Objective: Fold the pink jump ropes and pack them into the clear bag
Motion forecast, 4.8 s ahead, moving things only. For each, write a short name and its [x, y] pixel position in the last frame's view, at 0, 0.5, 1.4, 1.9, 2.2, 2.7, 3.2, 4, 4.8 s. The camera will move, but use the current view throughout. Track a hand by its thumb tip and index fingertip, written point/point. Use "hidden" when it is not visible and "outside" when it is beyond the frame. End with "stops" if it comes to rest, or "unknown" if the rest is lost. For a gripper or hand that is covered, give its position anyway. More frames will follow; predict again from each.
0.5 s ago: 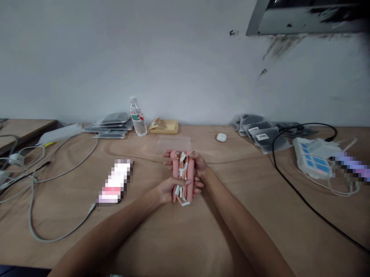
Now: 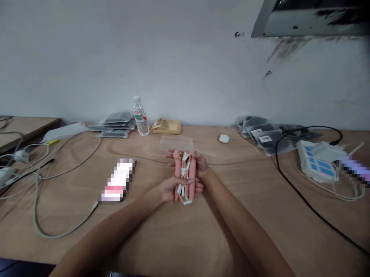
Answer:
pink and white beaded jump rope: [185, 177] [186, 176] [188, 174] [189, 174] [188, 174] [187, 173] [188, 173] [200, 171] [202, 170]
clear plastic bag: [176, 145] [176, 145] [176, 145] [176, 145] [176, 145] [176, 145] [176, 145] [166, 154] [177, 168]
right hand: [191, 153]/[172, 151] [199, 153]/[195, 146] [195, 176]/[193, 160] [196, 174]/[193, 162] [198, 179]/[196, 161] [198, 179]/[196, 161] [192, 185]/[187, 169] [204, 182]/[201, 165] [204, 178]/[201, 164]

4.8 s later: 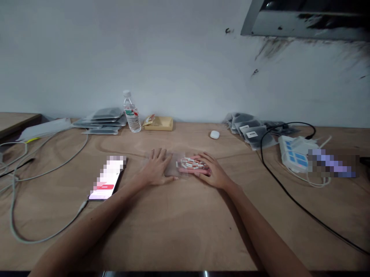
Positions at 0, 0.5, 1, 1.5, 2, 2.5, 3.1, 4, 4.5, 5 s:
pink and white beaded jump rope: [193, 165] [191, 165] [186, 168] [186, 168] [186, 167] [186, 167] [187, 168] [180, 170] [176, 169] [176, 168]
clear plastic bag: [169, 164] [170, 165] [170, 168] [169, 166] [170, 166] [170, 166] [171, 167] [175, 169] stops
left hand: [177, 179]/[174, 155] [177, 178]/[174, 154] [180, 182]/[175, 158] [177, 181]/[176, 158] [178, 181]/[176, 158] [177, 181]/[177, 158] [177, 183]/[178, 158] [179, 185]/[179, 160] stops
right hand: [195, 173]/[193, 159] [196, 167]/[192, 159] [197, 158]/[191, 155] [203, 177]/[198, 158] [201, 180]/[195, 158] [201, 179]/[196, 158] [203, 179]/[198, 158] [194, 183]/[189, 161] [191, 179]/[188, 161] [188, 181]/[187, 159]

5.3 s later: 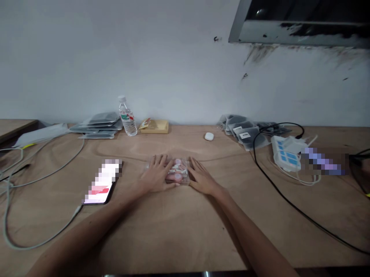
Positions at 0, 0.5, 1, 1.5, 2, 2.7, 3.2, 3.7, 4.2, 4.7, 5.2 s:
pink and white beaded jump rope: [171, 170] [171, 170] [171, 171] [167, 167] [166, 165] [166, 165] [166, 166] [168, 168] [178, 171] stops
clear plastic bag: [169, 170] [170, 170] [169, 171] [167, 167] [166, 165] [166, 165] [166, 166] [168, 168] [178, 172] stops
left hand: [178, 185]/[176, 162] [178, 186]/[174, 161] [178, 185]/[174, 160] [175, 181]/[171, 159] [174, 178]/[170, 158] [173, 177]/[171, 158] [174, 179]/[171, 159] [171, 176]/[170, 161] [163, 167]/[170, 162] [164, 174]/[168, 162] [165, 174]/[168, 161]
right hand: [185, 181]/[181, 163] [188, 179]/[189, 157] [187, 177]/[184, 163] [190, 175]/[188, 162] [188, 171]/[183, 164] [187, 173]/[183, 160] [180, 189]/[180, 163] [183, 176]/[181, 163] [194, 169]/[189, 160] [195, 172]/[190, 161] [196, 172]/[190, 161]

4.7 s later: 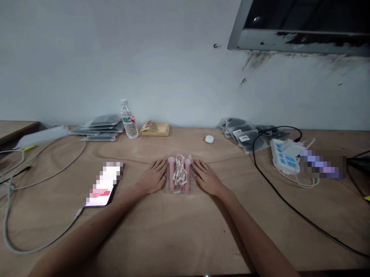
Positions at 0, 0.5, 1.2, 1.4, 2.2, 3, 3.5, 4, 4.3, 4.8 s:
pink and white beaded jump rope: [180, 174] [180, 174] [180, 173] [181, 173] [171, 170] [169, 169] [170, 171] [172, 175] [172, 175] [175, 172]
clear plastic bag: [180, 175] [180, 175] [180, 174] [181, 174] [170, 170] [168, 169] [169, 171] [171, 175] [172, 175] [167, 172]
left hand: [165, 176]/[169, 164] [166, 176]/[169, 163] [171, 178]/[170, 162] [170, 177]/[172, 165] [174, 177]/[172, 160] [172, 181]/[172, 160] [172, 182]/[174, 162] [175, 187]/[178, 165] [175, 188]/[177, 165] [172, 187]/[174, 163]
right hand: [195, 175]/[190, 164] [196, 174]/[191, 163] [196, 174]/[191, 164] [196, 173]/[194, 159] [192, 174]/[187, 174] [190, 173]/[185, 166] [188, 176]/[183, 168] [186, 177]/[183, 169] [186, 175]/[184, 172] [192, 172]/[191, 173]

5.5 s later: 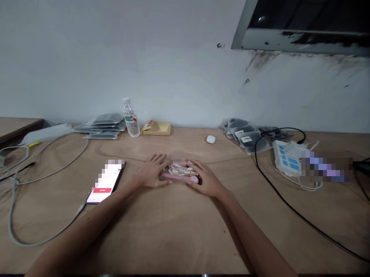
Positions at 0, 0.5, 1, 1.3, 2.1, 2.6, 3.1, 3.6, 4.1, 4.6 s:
pink and white beaded jump rope: [180, 172] [181, 171] [190, 170] [189, 171] [197, 168] [198, 169] [181, 180] [179, 178] [179, 172] [178, 172]
clear plastic bag: [167, 170] [167, 170] [167, 169] [167, 170] [167, 168] [164, 162] [172, 151] [170, 146] stops
left hand: [170, 184]/[173, 162] [170, 184]/[172, 163] [168, 181]/[170, 160] [170, 184]/[171, 161] [169, 180]/[168, 158] [167, 172]/[164, 155] [173, 157]/[173, 148] [181, 180]/[183, 163] [177, 181]/[175, 164] [174, 181]/[173, 162]
right hand: [189, 181]/[186, 163] [191, 181]/[185, 166] [194, 179]/[189, 163] [190, 180]/[186, 164] [197, 175]/[196, 162] [200, 177]/[200, 164] [184, 187]/[179, 171] [183, 179]/[180, 162] [188, 179]/[187, 161] [187, 180]/[185, 161]

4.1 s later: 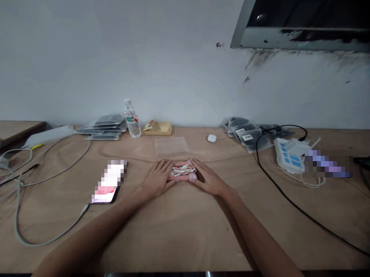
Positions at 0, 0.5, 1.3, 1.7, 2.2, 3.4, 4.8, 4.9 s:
left hand: [179, 180]/[177, 164] [177, 180]/[175, 161] [181, 179]/[179, 163] [189, 175]/[189, 172] [185, 175]/[192, 178] [188, 177]/[191, 178] unknown
right hand: [191, 179]/[189, 160] [189, 179]/[187, 160] [192, 173]/[188, 161] [204, 159]/[188, 157] [182, 151]/[167, 153] [182, 157]/[171, 154] [184, 148]/[168, 153] [185, 149]/[168, 153]

